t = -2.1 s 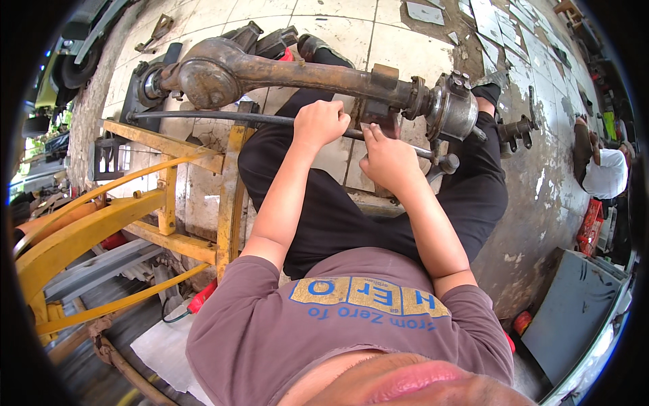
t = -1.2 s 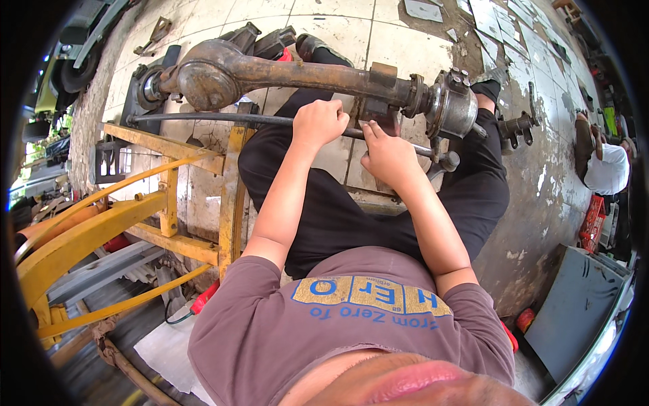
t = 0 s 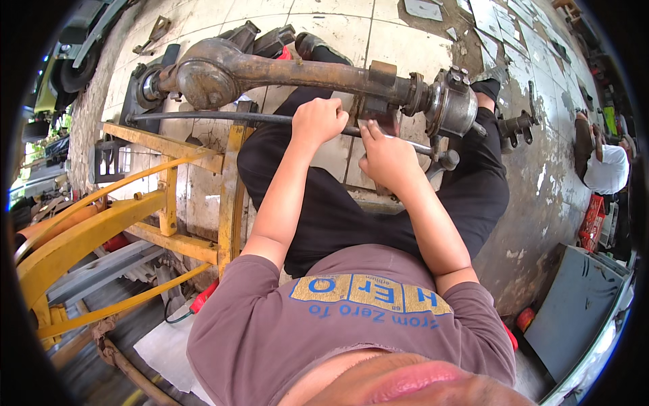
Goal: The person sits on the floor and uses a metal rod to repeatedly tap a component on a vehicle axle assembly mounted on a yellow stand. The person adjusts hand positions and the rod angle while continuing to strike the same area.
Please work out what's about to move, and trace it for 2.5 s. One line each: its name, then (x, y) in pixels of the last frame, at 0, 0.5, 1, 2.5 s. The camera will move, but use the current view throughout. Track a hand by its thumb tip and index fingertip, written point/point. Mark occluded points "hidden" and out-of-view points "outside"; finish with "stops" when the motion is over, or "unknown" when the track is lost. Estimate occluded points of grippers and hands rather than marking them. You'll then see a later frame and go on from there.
right hand: (368, 157)/(367, 125) (362, 158)/(363, 126) (360, 159)/(362, 127) (376, 173)/(356, 150)

